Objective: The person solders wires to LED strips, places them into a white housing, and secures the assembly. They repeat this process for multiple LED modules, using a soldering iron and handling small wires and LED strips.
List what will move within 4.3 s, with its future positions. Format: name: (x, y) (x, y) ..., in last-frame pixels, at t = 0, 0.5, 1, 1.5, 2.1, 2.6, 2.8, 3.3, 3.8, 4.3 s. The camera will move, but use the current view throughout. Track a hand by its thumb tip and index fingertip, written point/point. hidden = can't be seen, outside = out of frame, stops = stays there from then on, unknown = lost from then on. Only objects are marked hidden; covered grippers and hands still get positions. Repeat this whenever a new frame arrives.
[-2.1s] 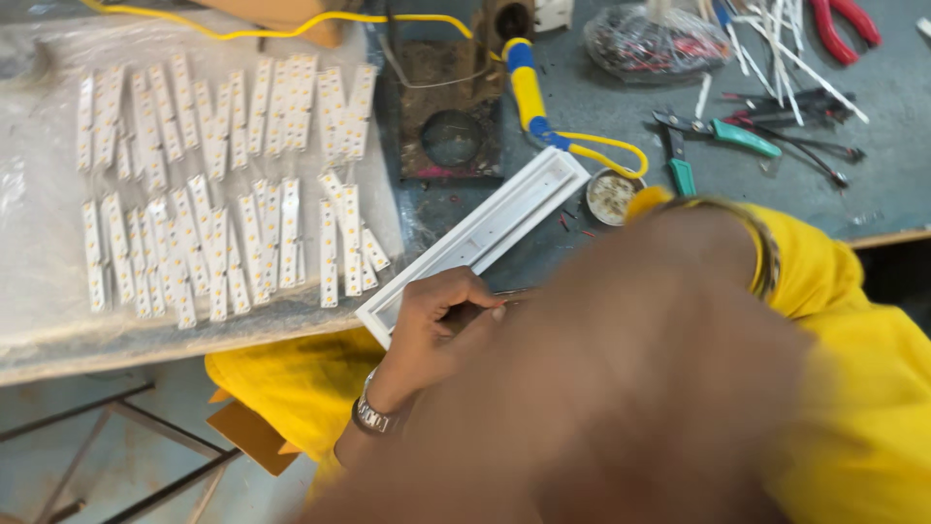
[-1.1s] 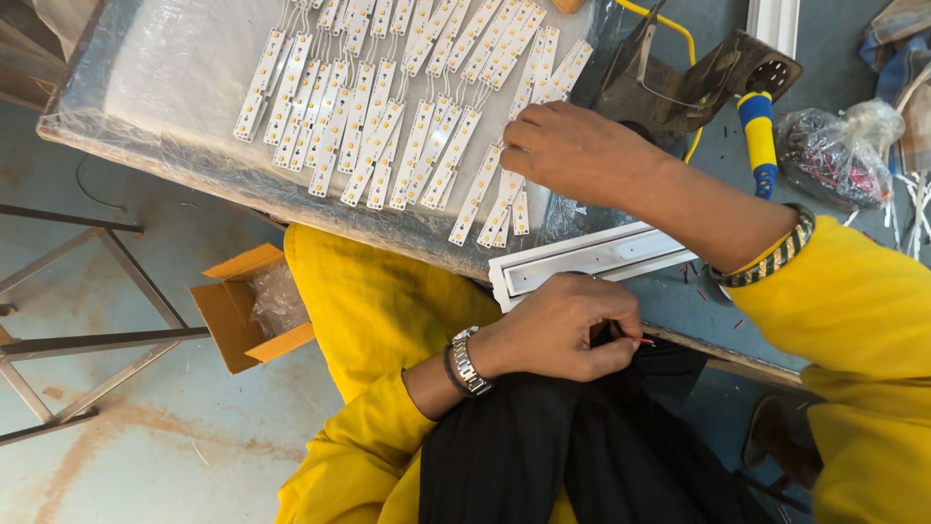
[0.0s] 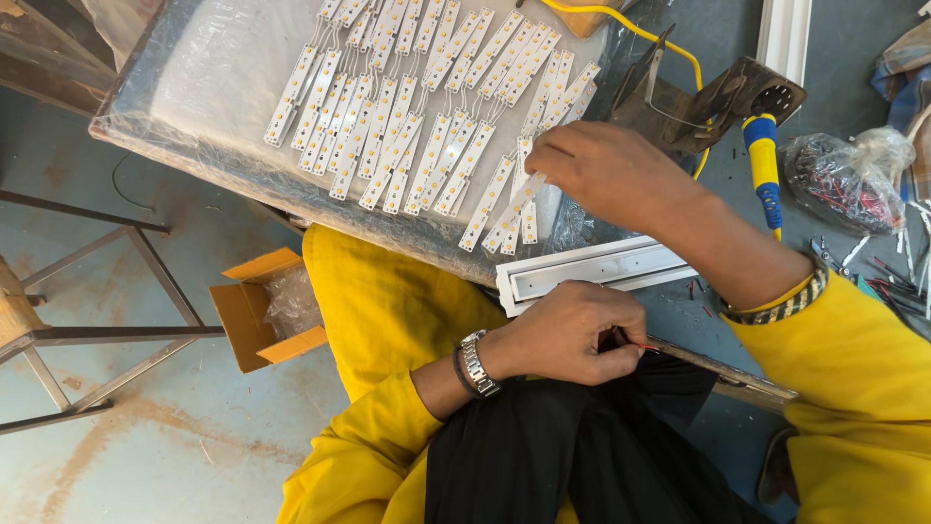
wired pair of white LED strips: (547, 166) (534, 175) (682, 86) (835, 410) (794, 386) (806, 388) (802, 402) (767, 337) (866, 318) (734, 363)
long white light housing: (614, 268) (614, 268) (614, 268) (614, 268) (614, 268) (614, 268) (619, 291) (621, 270) stops
black cable with red wire tip: (637, 345) (639, 346) (635, 347) (592, 309) (609, 293) (601, 317) (598, 326) hidden hidden hidden
left hand: (632, 355)/(629, 345) (630, 355)/(626, 346) (626, 356)/(629, 347) (595, 317)/(594, 312) (605, 295)/(603, 291) (637, 339)/(642, 338) (649, 362)/(649, 362) (654, 335)/(654, 336) (653, 339)/(655, 335) (662, 335)/(665, 333)
right hand: (548, 180)/(541, 167) (537, 187)/(524, 173) (751, 95)/(758, 82) (828, 438)/(840, 387) (801, 375)/(813, 324) (823, 369)/(849, 322) (813, 386)/(821, 334) (791, 325)/(806, 293) (901, 309)/(920, 286) (729, 359)/(749, 322)

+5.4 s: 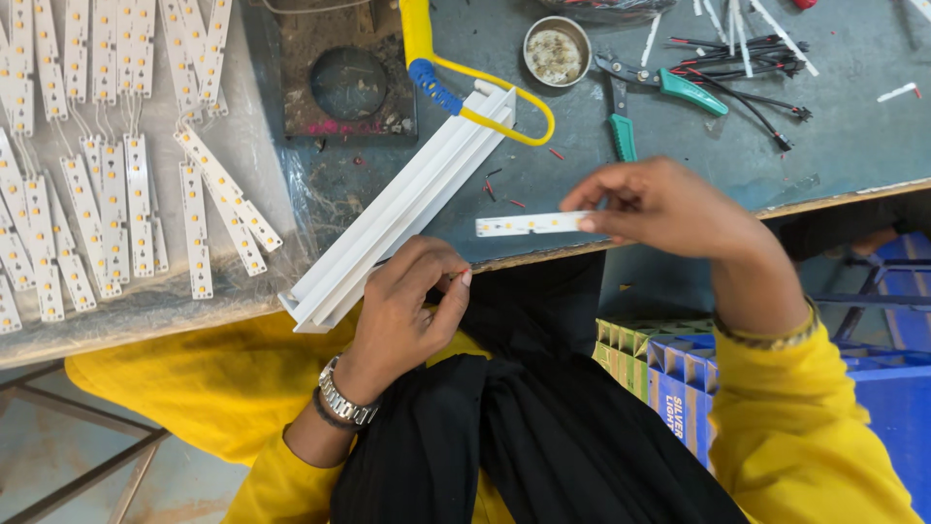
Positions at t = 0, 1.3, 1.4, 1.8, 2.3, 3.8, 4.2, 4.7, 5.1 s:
wired pair of white LED strips: (599, 220) (561, 196) (561, 196) (557, 198) (558, 197) (548, 197) stops
yellow and blue soldering iron: (415, 15) (415, 15) (415, 15) (415, 15) (415, 15) hidden outside (777, 53) (741, 197)
black cable with red wire tip: (465, 272) (418, 248) (417, 247) (416, 247) (402, 254) (394, 273) (406, 248) stops
left hand: (464, 277)/(462, 274) (465, 278)/(462, 274) (465, 278)/(463, 273) (463, 278)/(460, 273) (476, 264)/(470, 255) (470, 274)/(464, 268) (470, 266)/(464, 260) stops
right hand: (584, 228)/(565, 213) (526, 229)/(505, 210) (526, 229)/(505, 210) (526, 232)/(504, 213) (522, 233)/(501, 218) unknown

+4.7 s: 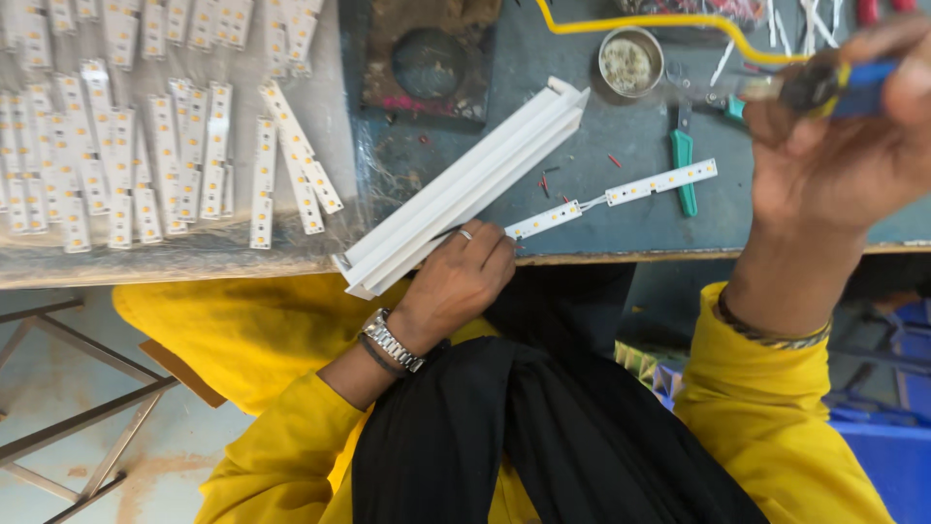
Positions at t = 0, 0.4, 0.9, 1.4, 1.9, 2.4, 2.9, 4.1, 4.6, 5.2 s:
wired pair of white LED strips: (594, 202) (594, 202) (594, 202) (594, 202) (594, 202) (594, 202) (594, 202) (594, 202) (594, 202) (613, 197)
yellow and blue soldering iron: (866, 87) (808, 229) (750, 248) (714, 246) (709, 247) (706, 254) (717, 254) (717, 252) (764, 204) (740, 196)
black cable with red wire tip: (448, 233) (447, 234) (452, 233) (453, 232) (451, 231) (450, 232) (451, 231) (452, 230) (445, 235) (529, 236)
left hand: (508, 260)/(504, 250) (510, 256)/(502, 249) (507, 260)/(508, 239) (507, 263)/(511, 237) (507, 262)/(510, 239) (506, 261)/(509, 239) (506, 262)/(510, 242) (506, 260)/(511, 240) (518, 251)/(507, 249) (526, 241)/(515, 238)
right hand: (923, 84)/(851, 97) (792, 235)/(769, 216) (713, 243)/(707, 224) (675, 241)/(673, 223) (670, 243)/(667, 225) (661, 248)/(658, 231) (669, 246)/(668, 229) (672, 243)/(670, 229) (717, 225)/(741, 170) (708, 212)/(717, 159)

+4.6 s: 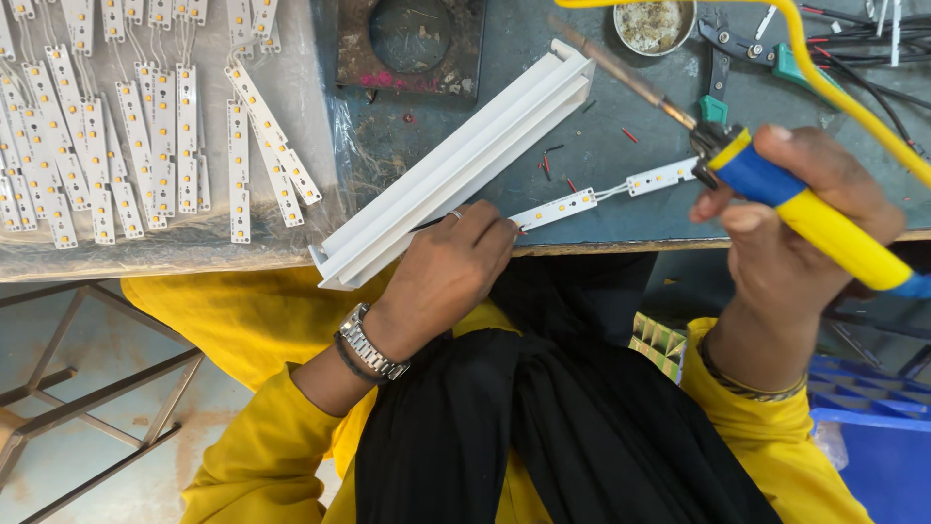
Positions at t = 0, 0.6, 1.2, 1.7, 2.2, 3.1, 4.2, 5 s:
wired pair of white LED strips: (611, 191) (621, 181) (606, 166) (600, 169) (599, 176) (579, 199) (495, 258) (500, 225)
yellow and blue soldering iron: (793, 201) (760, 201) (706, 213) (710, 157) outside (529, 9) stops
black cable with red wire tip: (431, 226) (518, 230) (522, 235) (519, 239) (522, 245) (504, 253) hidden hidden
left hand: (511, 242)/(498, 240) (515, 235)/(503, 232) (513, 239)/(510, 234) (512, 241)/(513, 233) (518, 243)/(510, 242) (498, 260)/(499, 257) (476, 215)/(480, 211) (508, 216)/(507, 208)
right hand: (734, 222)/(770, 155) (718, 213)/(735, 148) (667, 208)/(670, 185) (697, 182)/(692, 122) outside (614, 233)/(596, 180) (486, 273)/(486, 217) (499, 272)/(534, 214)

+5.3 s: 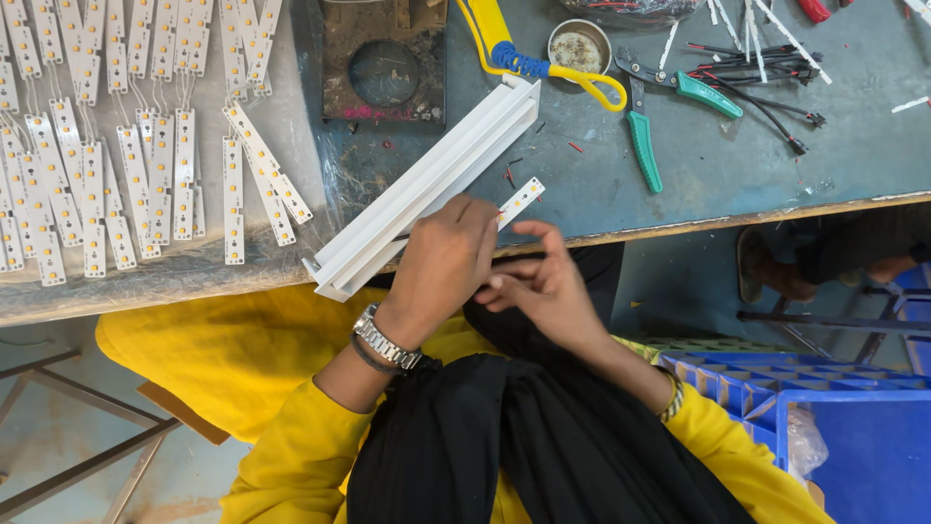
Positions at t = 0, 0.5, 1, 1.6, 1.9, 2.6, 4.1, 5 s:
yellow and blue soldering iron: (486, 17) (486, 17) (486, 17) (486, 17) (486, 17) (486, 17) hidden (712, 161)
left hand: (492, 221)/(490, 217) (489, 230)/(490, 222) (495, 229)/(494, 220) (506, 235)/(502, 229) (502, 229)/(497, 230) (502, 224)/(498, 229) (494, 229)/(490, 232) (495, 230)/(489, 234)
right hand: (500, 280)/(515, 231) (526, 221)/(514, 191) (525, 229)/(527, 209) (522, 234)/(527, 213) (524, 233)/(530, 212) (529, 230)/(534, 209) unknown

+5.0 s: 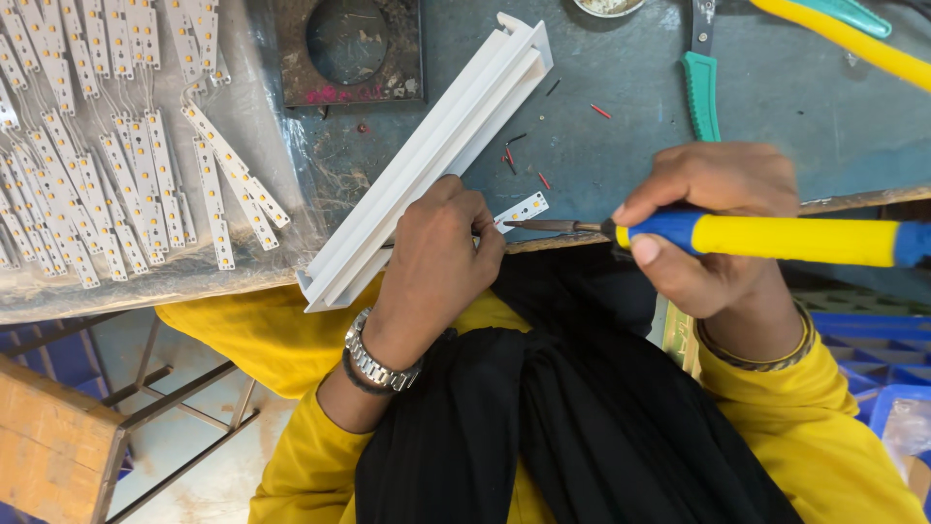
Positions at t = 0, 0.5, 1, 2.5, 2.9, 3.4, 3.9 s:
yellow and blue soldering iron: (698, 234) (684, 229) (719, 224) (690, 232) (672, 233) (702, 228) (714, 221)
right hand: (631, 232)/(634, 207) (616, 229)/(616, 207) (638, 225)/(634, 202) (619, 238)/(615, 218) (606, 243)/(602, 224) (622, 233)/(620, 214) (636, 222)/(637, 201)

